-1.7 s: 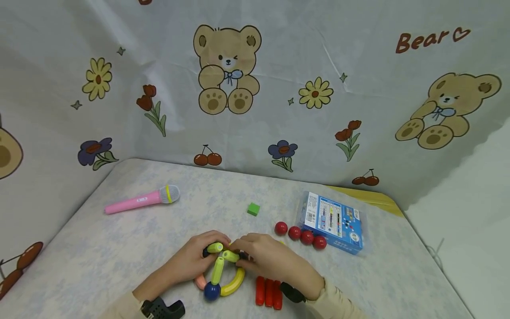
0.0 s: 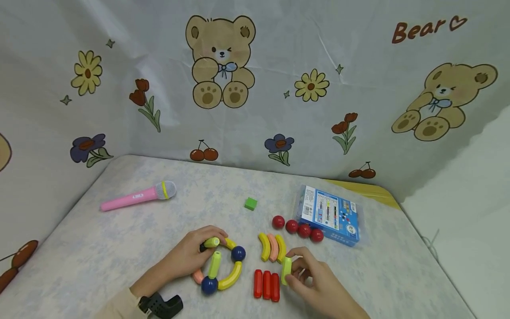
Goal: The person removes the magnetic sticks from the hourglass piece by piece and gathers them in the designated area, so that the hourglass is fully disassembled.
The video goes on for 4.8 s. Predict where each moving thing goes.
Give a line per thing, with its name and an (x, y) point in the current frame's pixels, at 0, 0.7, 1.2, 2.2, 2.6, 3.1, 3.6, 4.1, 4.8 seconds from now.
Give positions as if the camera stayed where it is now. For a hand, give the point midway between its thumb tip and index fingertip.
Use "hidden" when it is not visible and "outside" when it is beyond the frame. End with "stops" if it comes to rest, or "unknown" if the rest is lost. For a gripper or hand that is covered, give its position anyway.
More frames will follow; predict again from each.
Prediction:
light green straight magnetic stick: (286, 270) (286, 284) (284, 285) (282, 284) (280, 292) stops
light green straight magnetic stick: (214, 264) (214, 264) (214, 264) (214, 264) (214, 264) (214, 264) (219, 272) (239, 269) (251, 258)
dark blue magnetic ball: (209, 284) (209, 284) (209, 284) (209, 284) (209, 284) (209, 284) (209, 284) (228, 284) (228, 283)
yellow curved magnetic stick: (232, 277) (232, 277) (232, 277) (232, 277) (232, 277) (232, 277) (232, 277) (240, 281) (243, 275)
pink curved magnetic stick: (198, 276) (198, 276) (198, 276) (198, 276) (198, 276) (198, 276) (198, 276) (210, 276) (210, 277)
right hand: (287, 268) (288, 285) (284, 291) (274, 289) (278, 281) (242, 264) (220, 276) (240, 274) (252, 261)

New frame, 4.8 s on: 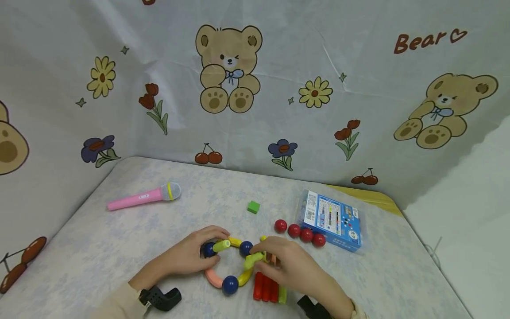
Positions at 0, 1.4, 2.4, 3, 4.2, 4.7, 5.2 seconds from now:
light green straight magnetic stick: (254, 260) (291, 287) stops
light green straight magnetic stick: (222, 245) (214, 231) (220, 244) (222, 243) (246, 243) (276, 255) (294, 275)
dark blue magnetic ball: (246, 248) (238, 244) (243, 259) stops
dark blue magnetic ball: (209, 249) (204, 231) (211, 240) stops
dark blue magnetic ball: (230, 284) (209, 268) (209, 282) stops
yellow curved magnetic stick: (233, 241) (226, 232) (232, 243) stops
yellow curved magnetic stick: (245, 276) (231, 265) (232, 280) stops
pink curved magnetic stick: (213, 277) (198, 257) (201, 264) stops
left hand: (228, 250) (215, 233) (220, 242) stops
right hand: (255, 262) (293, 287) (263, 263) (229, 250) (250, 245) (282, 254) (298, 269)

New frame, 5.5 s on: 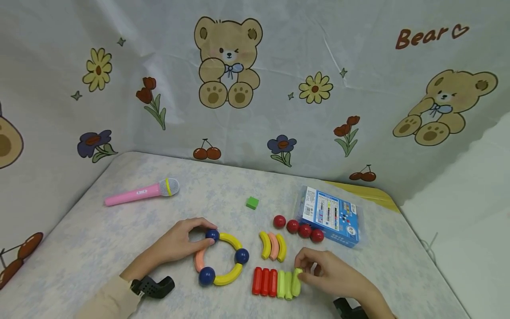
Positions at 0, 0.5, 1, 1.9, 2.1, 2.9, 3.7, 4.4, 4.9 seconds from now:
dark blue magnetic ball: (241, 256) (241, 256) (241, 256) (241, 256) (241, 256) (240, 259) (242, 256) (260, 251) (288, 245)
right hand: (299, 274) (298, 281) (300, 288) (291, 268) (278, 263) (238, 264) (240, 260) (258, 254) (290, 250)

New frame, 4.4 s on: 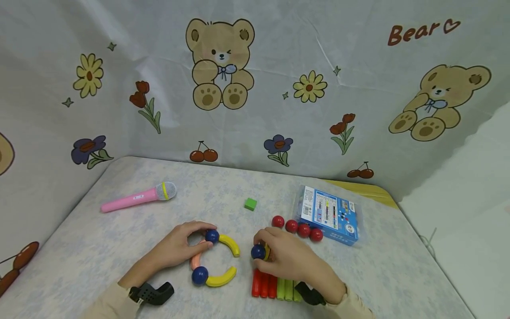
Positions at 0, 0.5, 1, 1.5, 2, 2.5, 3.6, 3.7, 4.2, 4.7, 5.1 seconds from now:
dark blue magnetic ball: (258, 253) (287, 246) (314, 238) (329, 237) stops
yellow curved magnetic stick: (230, 243) (230, 243) (230, 243) (230, 243) (230, 243) (230, 243) (232, 251) (232, 252) (232, 251) (234, 251) (230, 254)
yellow curved magnetic stick: (223, 279) (223, 279) (223, 279) (223, 279) (223, 279) (223, 279) (214, 286) stops
right hand: (257, 255) (288, 250) (316, 241) (330, 241) (332, 244) (332, 243) (260, 248) (252, 250) (233, 256) (233, 257) (229, 260)

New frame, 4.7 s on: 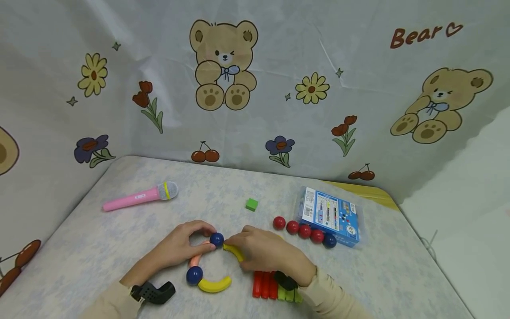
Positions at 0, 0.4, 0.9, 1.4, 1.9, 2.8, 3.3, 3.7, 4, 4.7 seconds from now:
yellow curved magnetic stick: (235, 252) (231, 255) (232, 259) (237, 254) (244, 249) (288, 246) stops
right hand: (234, 257) (230, 260) (231, 266) (234, 261) (242, 254) (287, 249) (290, 254) (288, 253) (288, 253) (268, 252)

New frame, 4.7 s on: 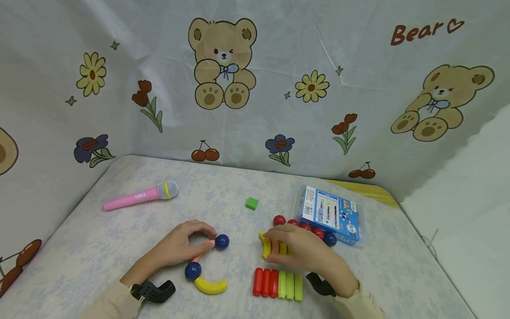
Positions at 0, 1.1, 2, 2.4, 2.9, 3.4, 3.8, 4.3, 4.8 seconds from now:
dark blue magnetic ball: (222, 241) (224, 248) (229, 252) (233, 252) (253, 253) (277, 245) (298, 235) (323, 230) (334, 233)
yellow curved magnetic stick: (210, 287) (200, 291) stops
pink curved magnetic stick: (197, 258) (211, 247) stops
right hand: (268, 251) (227, 250) (231, 255) (234, 255) (256, 256) (280, 250) (299, 238) (325, 235) (338, 236)

